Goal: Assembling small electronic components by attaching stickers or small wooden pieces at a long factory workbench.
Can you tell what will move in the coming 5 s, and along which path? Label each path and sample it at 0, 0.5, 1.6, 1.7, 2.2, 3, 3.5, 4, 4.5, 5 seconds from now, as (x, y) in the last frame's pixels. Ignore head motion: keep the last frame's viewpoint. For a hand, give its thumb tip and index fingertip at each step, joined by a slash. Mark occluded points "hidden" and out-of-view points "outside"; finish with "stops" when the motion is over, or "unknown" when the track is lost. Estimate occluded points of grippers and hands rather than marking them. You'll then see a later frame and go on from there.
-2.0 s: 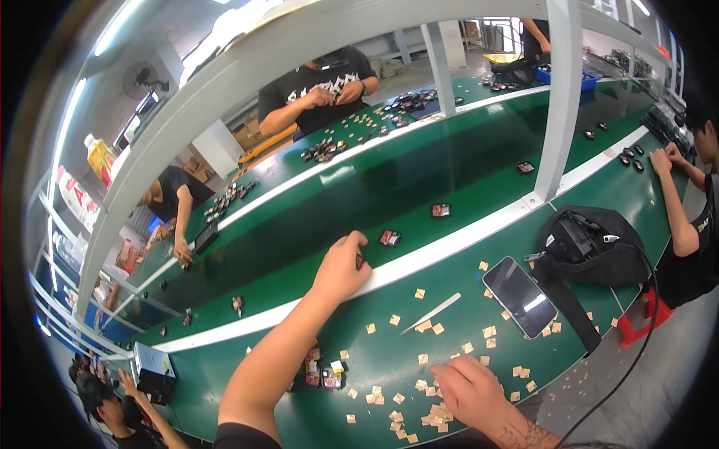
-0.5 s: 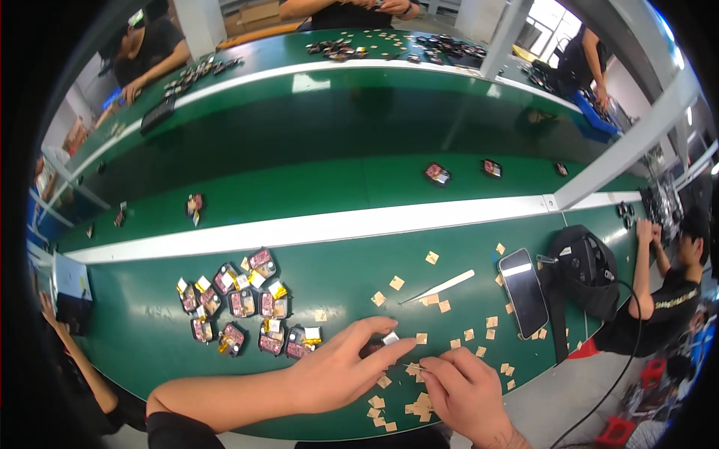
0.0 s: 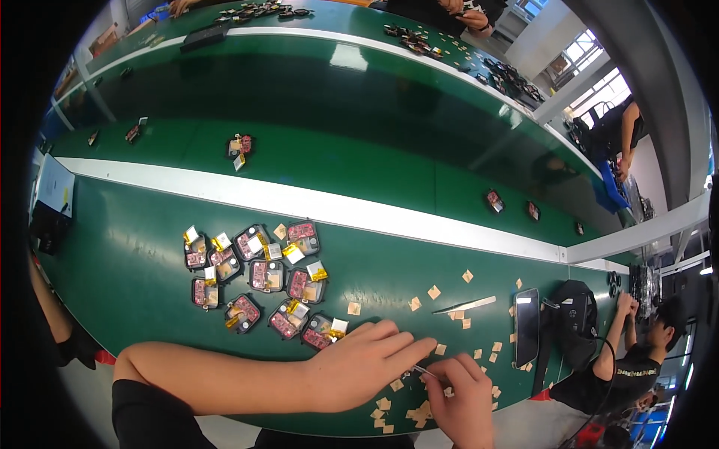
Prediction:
black electronic module with red board: (409, 372) (433, 360) (433, 365) (434, 364) (424, 366) (429, 373) (433, 378) (458, 375) (494, 380) (497, 196)
black electronic module with red board: (239, 147) (239, 147) (239, 147) (239, 147) (239, 147) (239, 147) (239, 147) (239, 147) (239, 147) (311, 241)
tan square sticker backing: hidden (433, 370) (416, 384) (423, 386) (431, 379) (420, 372) (425, 405) (432, 374) (436, 384) hidden
left hand: (395, 375)/(429, 342) (391, 378)/(420, 356) (382, 379)/(402, 369) (384, 379)/(402, 369) (384, 378)/(403, 369) (386, 377)/(404, 365) (392, 381)/(407, 364) (388, 384)/(411, 376) (401, 354)/(408, 339) (379, 168)/(391, 134)
right hand: (427, 376)/(428, 371) (421, 366)/(426, 350) (420, 382)/(420, 360) (421, 380)/(420, 362) (420, 382)/(422, 363) (416, 374)/(415, 361) (411, 386)/(428, 358) (420, 377)/(436, 347) (423, 375)/(438, 358) (443, 372)/(445, 361)

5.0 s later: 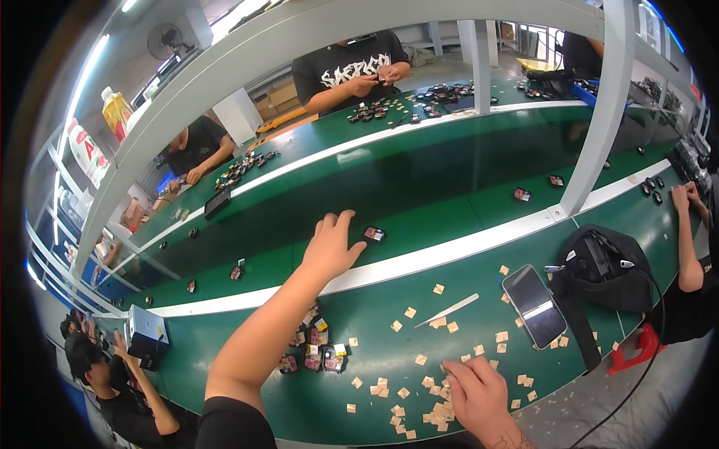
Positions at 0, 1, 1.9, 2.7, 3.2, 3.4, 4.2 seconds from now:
black electronic module with red board: (349, 288) (415, 368) (427, 378) (419, 385) (422, 377) stops
left hand: (356, 245)/(352, 218) (408, 392)/(415, 347) (416, 393)/(429, 354) (410, 399)/(422, 364) (407, 392)/(416, 376) (407, 390)/(415, 380) (400, 392)/(416, 379)
right hand: (455, 377)/(448, 366) (458, 379)/(452, 361) (442, 378)/(444, 367) (433, 380)/(429, 372) (433, 375)/(430, 366) (438, 382)/(433, 369) (435, 385)/(426, 370)

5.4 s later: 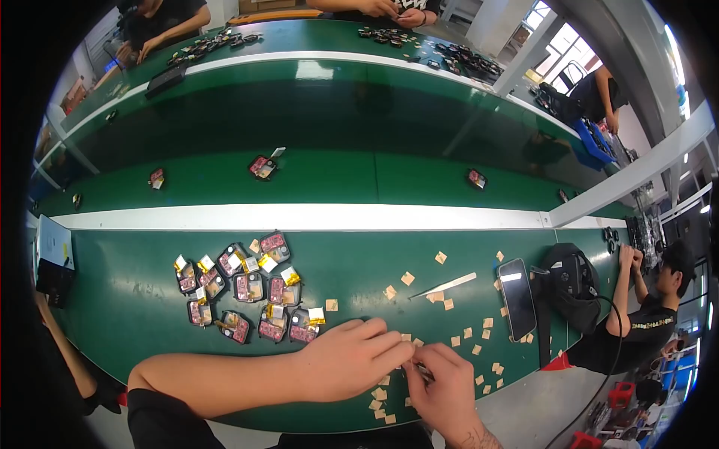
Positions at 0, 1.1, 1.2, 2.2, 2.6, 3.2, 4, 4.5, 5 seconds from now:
black electronic module with red board: hidden (414, 358) (415, 354) (413, 172) stops
black electronic module with red board: (263, 167) (263, 167) (263, 167) (324, 190) (394, 354) (414, 368) (416, 352) (408, 360) (410, 362)
tan square sticker backing: hidden hidden hidden hidden hidden hidden (431, 343) (435, 361) (439, 370)
left hand: (382, 371)/(405, 351) (376, 369)/(396, 356) (375, 361)/(396, 348) (341, 219)/(354, 167) (393, 376)/(429, 330) (399, 379)/(430, 345) (385, 375)/(405, 368) (387, 377)/(404, 366) (381, 374)/(401, 366)
right hand: (409, 364)/(409, 356) (441, 352)/(441, 342) (446, 351)/(445, 340) (446, 350)/(447, 339) (427, 376)/(429, 368) (425, 373)/(426, 368) (411, 353)/(415, 338) (428, 367)/(423, 350) (427, 379)/(422, 358)

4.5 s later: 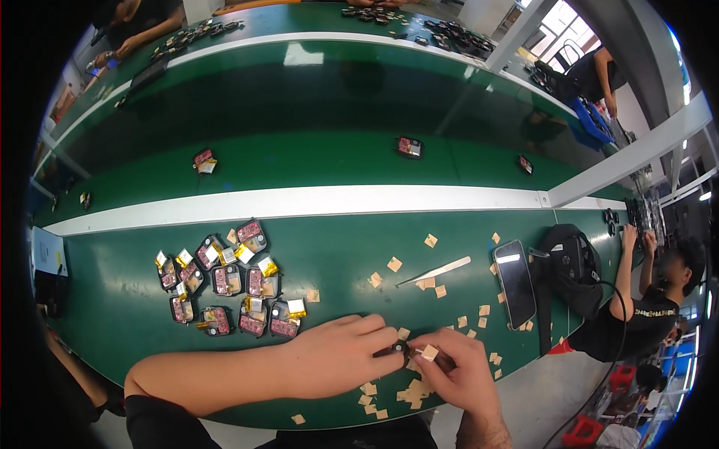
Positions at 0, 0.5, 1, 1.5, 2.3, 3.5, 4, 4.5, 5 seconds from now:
tan square sticker backing: (429, 352) (433, 363) (425, 362) (426, 366) (418, 364) (420, 392) (417, 375) (417, 392) hidden
right hand: (422, 359)/(415, 342) (421, 371)/(415, 350) (418, 362)/(417, 348) (423, 368)/(413, 347) (412, 368)/(407, 346) (404, 380)/(413, 353) (401, 373)/(408, 358) (409, 377)/(407, 363) (414, 380)/(409, 364)

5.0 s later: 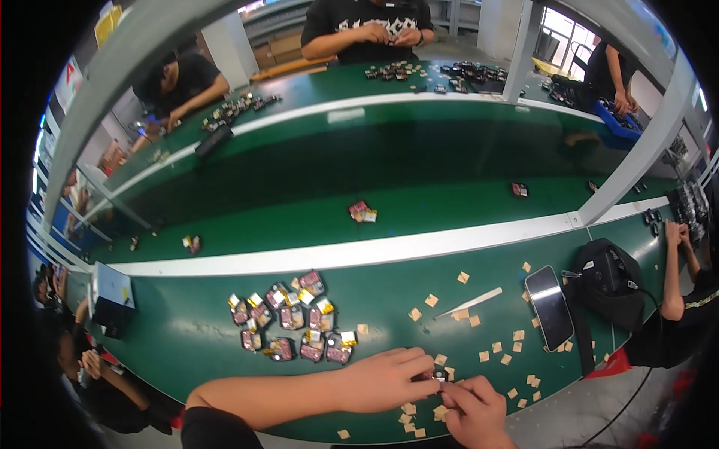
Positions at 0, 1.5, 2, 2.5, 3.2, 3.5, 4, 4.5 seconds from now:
black electronic module with red board: (436, 378) (449, 200) stops
black electronic module with red board: (359, 211) (384, 205) (441, 367) (430, 382) (428, 385) (432, 384) (437, 383) hidden
left hand: (421, 397)/(429, 386) (386, 220)/(389, 188) (437, 375)/(433, 344) (430, 398)/(433, 370) (422, 400)/(439, 371) (415, 395)/(432, 382) (410, 393)/(425, 385) (424, 399)/(428, 385)
right hand: (453, 403)/(447, 387) (453, 392)/(453, 382) (467, 390)/(462, 375) (453, 395)/(453, 387) (448, 390)/(449, 374) (443, 396)/(443, 380) stops

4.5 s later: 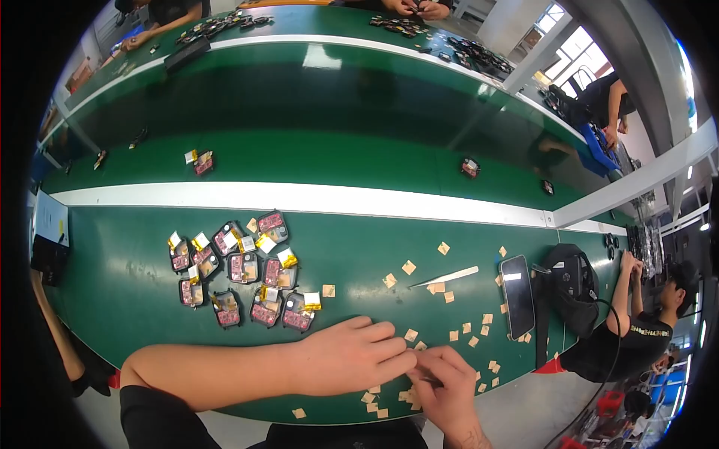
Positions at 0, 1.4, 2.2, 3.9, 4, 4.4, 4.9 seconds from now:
black electronic module with red board: hidden hidden (471, 381) (388, 152) stops
black electronic module with red board: (299, 312) (299, 312) (299, 312) (404, 360) (404, 361) (409, 362) (416, 363)
left hand: (387, 376)/(393, 361) (388, 379)/(392, 359) (394, 359)/(405, 343) (388, 373)/(417, 343) (388, 372)/(418, 344) (386, 375)/(418, 350) (388, 373)/(413, 351)
right hand: (408, 370)/(407, 353) (407, 364)/(406, 359) (404, 362)/(412, 346) (418, 378)/(408, 359) (420, 378)/(409, 359) (430, 373)/(425, 364) (429, 368)/(433, 353)

